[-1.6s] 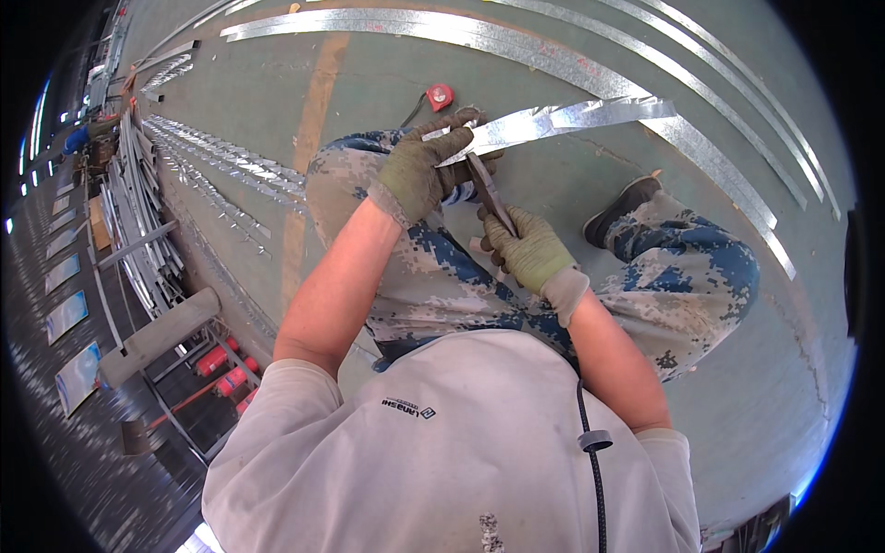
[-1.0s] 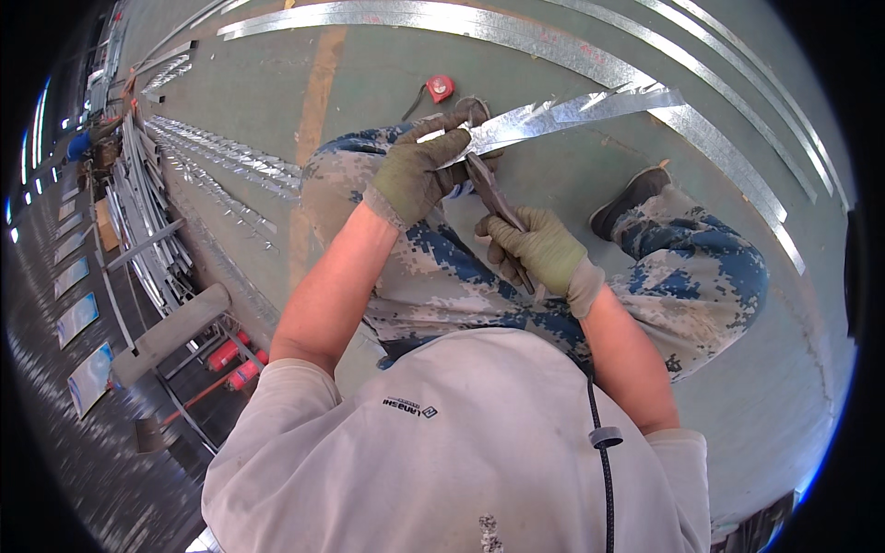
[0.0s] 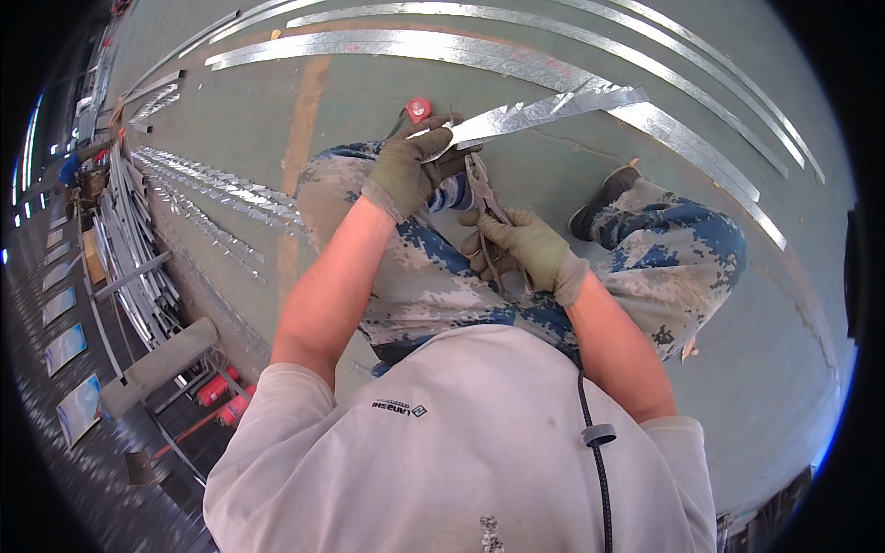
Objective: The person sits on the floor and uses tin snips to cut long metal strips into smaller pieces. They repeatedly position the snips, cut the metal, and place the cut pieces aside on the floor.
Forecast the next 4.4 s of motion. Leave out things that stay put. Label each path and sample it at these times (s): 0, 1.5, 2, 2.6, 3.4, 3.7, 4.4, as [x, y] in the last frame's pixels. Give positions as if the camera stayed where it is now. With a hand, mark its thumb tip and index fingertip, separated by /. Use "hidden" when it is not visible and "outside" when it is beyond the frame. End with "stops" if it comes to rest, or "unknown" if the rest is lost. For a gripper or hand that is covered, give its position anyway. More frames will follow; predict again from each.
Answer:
notched metal strip with spikes: [536, 113] [544, 117] [544, 99] [550, 107] [610, 78] [601, 85] [588, 106]
metal pliers: [485, 199] [495, 190] [513, 152] [522, 151] [491, 203] [482, 210] [490, 199]
left hand: [445, 130]/[461, 120] [465, 126]/[463, 130] [481, 111]/[485, 121] [471, 113]/[477, 121] [441, 121]/[449, 123] [446, 119]/[458, 123] [461, 130]/[470, 128]
right hand: [478, 217]/[464, 224] [479, 209]/[483, 214] [522, 182]/[534, 172] [533, 181]/[541, 167] [479, 218]/[465, 217] [480, 214]/[449, 223] [480, 211]/[461, 218]

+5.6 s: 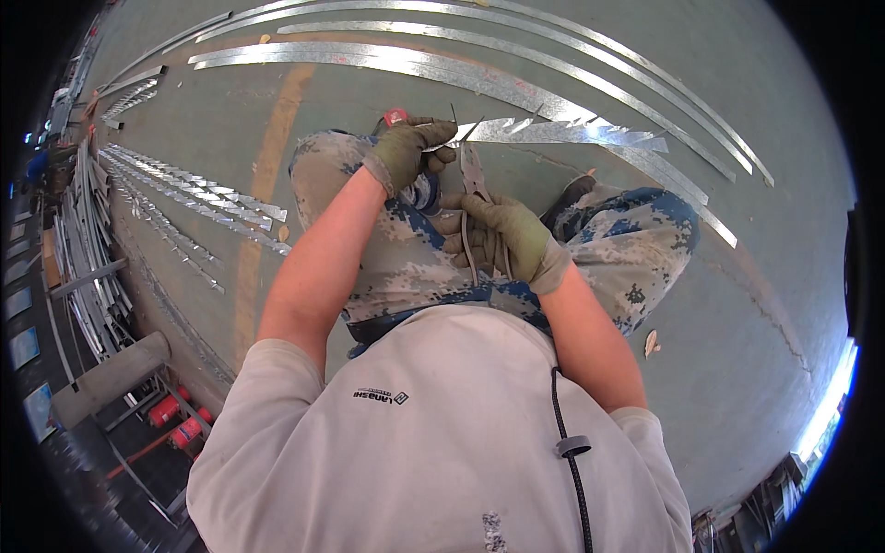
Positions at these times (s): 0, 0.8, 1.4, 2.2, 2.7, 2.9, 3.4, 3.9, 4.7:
notched metal strip with spikes: [550, 131] [550, 138] [555, 124] [558, 148] [582, 153] [571, 139] [520, 134] [482, 132] [485, 132]
metal pliers: [477, 192] [485, 155] [511, 133] [583, 174] [574, 181] [576, 171] [524, 165] [484, 180] [470, 182]
left hand: [449, 122]/[452, 129] [447, 131]/[450, 137] [447, 122]/[450, 127] [452, 129]/[455, 135] [451, 125]/[451, 142] [422, 114]/[448, 127] [445, 99]/[473, 109] [430, 103]/[454, 112] [427, 96]/[455, 109]
right hand: [467, 197]/[449, 207] [468, 162]/[460, 171] [464, 144]/[455, 156] [563, 163]/[550, 168] [598, 143]/[592, 146] [603, 138]/[599, 140] [539, 130]/[536, 137] [475, 188]/[468, 193] [461, 190]/[454, 197]

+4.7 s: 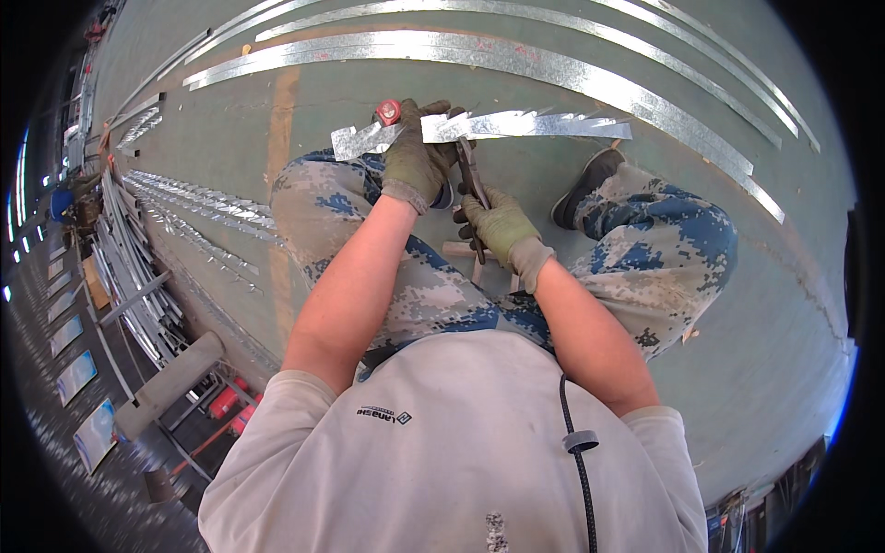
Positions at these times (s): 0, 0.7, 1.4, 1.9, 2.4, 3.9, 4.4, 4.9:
notched metal strip with spikes: [481, 126] [479, 126] [483, 125] [501, 107] [499, 103] [473, 121] [480, 121] [488, 114]
metal pliers: [473, 184] [472, 178] [471, 179] [470, 173] [486, 172] [481, 177] [495, 157] [510, 137]
left hand: [404, 98]/[443, 102] [415, 105]/[451, 116] [415, 107]/[441, 113] [410, 104]/[443, 105] [413, 99]/[449, 100] [432, 109]/[448, 110] [453, 113]/[461, 110] [459, 103]/[469, 101]
right hand: [462, 197]/[459, 201] [458, 189]/[460, 206] [459, 190]/[459, 208] [462, 184]/[449, 202] [473, 183]/[468, 197] [463, 190]/[465, 199] [494, 187]/[499, 180] [516, 164]/[511, 128]

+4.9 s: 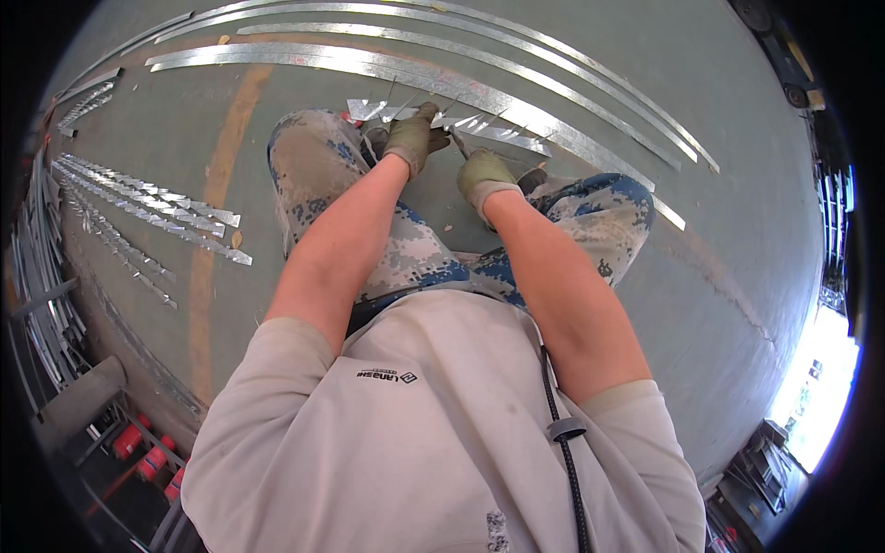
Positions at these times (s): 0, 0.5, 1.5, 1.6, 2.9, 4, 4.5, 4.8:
notched metal strip with spikes: [451, 122] [441, 112] [397, 124] [399, 123] [391, 125] [405, 126] [419, 109] [412, 100]
metal pliers: [460, 147] [453, 142] [454, 174] [454, 174] [445, 171] [449, 158] [458, 149] [465, 151]
left hand: [432, 107]/[434, 111] [435, 133]/[433, 113] [441, 144]/[434, 114] [440, 134]/[435, 114] [421, 109]/[422, 112] [416, 111]/[429, 120] [426, 93]/[441, 99] [429, 82]/[444, 90]
right hand: [464, 168]/[461, 141] [449, 161]/[452, 145] [450, 182]/[444, 190] [448, 181]/[441, 189] [440, 175]/[434, 190] [447, 162]/[435, 183] [455, 155]/[437, 169] [456, 156]/[441, 169]

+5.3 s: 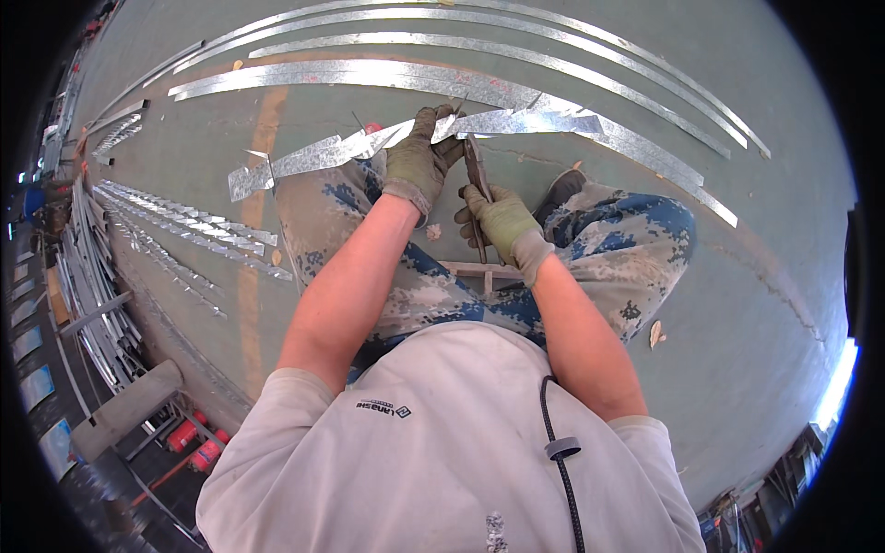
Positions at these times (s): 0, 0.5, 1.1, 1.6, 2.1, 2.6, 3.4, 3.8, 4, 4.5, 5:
notched metal strip with spikes: [412, 130] [395, 144] [409, 131] [409, 135] [413, 129] [438, 119] [450, 114] stops
metal pliers: [477, 176] [473, 179] [483, 164] [481, 176] [477, 169] [497, 171] [474, 184] [476, 175] stops
left hand: [426, 108]/[446, 110] [440, 118]/[449, 118] [465, 148]/[455, 130] [452, 123]/[453, 124] [435, 114]/[446, 113] [423, 103]/[442, 105] [426, 97]/[451, 98] [428, 97]/[456, 96] stops
right hand: [463, 188]/[461, 198] [460, 196]/[458, 210] [483, 194]/[489, 192] [475, 206]/[482, 212] [473, 196]/[480, 186] [481, 184]/[480, 189] [472, 188]/[443, 192] [478, 179]/[437, 184] [487, 175]/[445, 183] [463, 181]/[456, 195] [458, 175]/[451, 188]

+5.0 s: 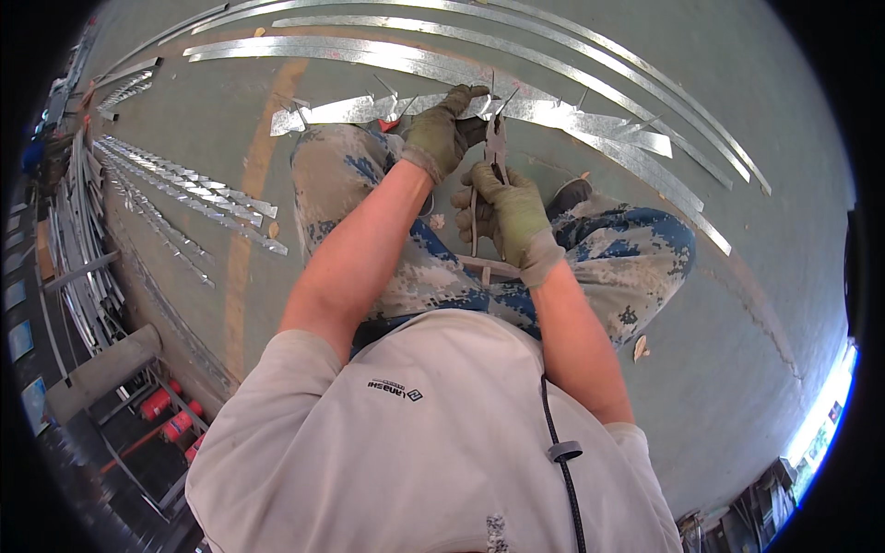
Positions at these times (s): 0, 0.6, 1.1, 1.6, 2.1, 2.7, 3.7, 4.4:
metal pliers: [496, 162] [477, 180] [420, 168] [426, 164] [421, 165] [430, 161] [539, 189] [553, 188]
left hand: [462, 90]/[484, 94] [472, 92]/[490, 96] [483, 101]/[503, 97] [488, 105]/[507, 96] [489, 106]/[503, 100] [489, 111]/[502, 109] [455, 88]/[473, 90] [446, 84]/[465, 91]
right hand: [479, 165]/[470, 177] [477, 189]/[442, 195] [426, 167]/[384, 185] [431, 165]/[391, 178] [412, 165]/[395, 179] [414, 166]/[399, 181] [526, 195]/[508, 192] [546, 190]/[523, 182]

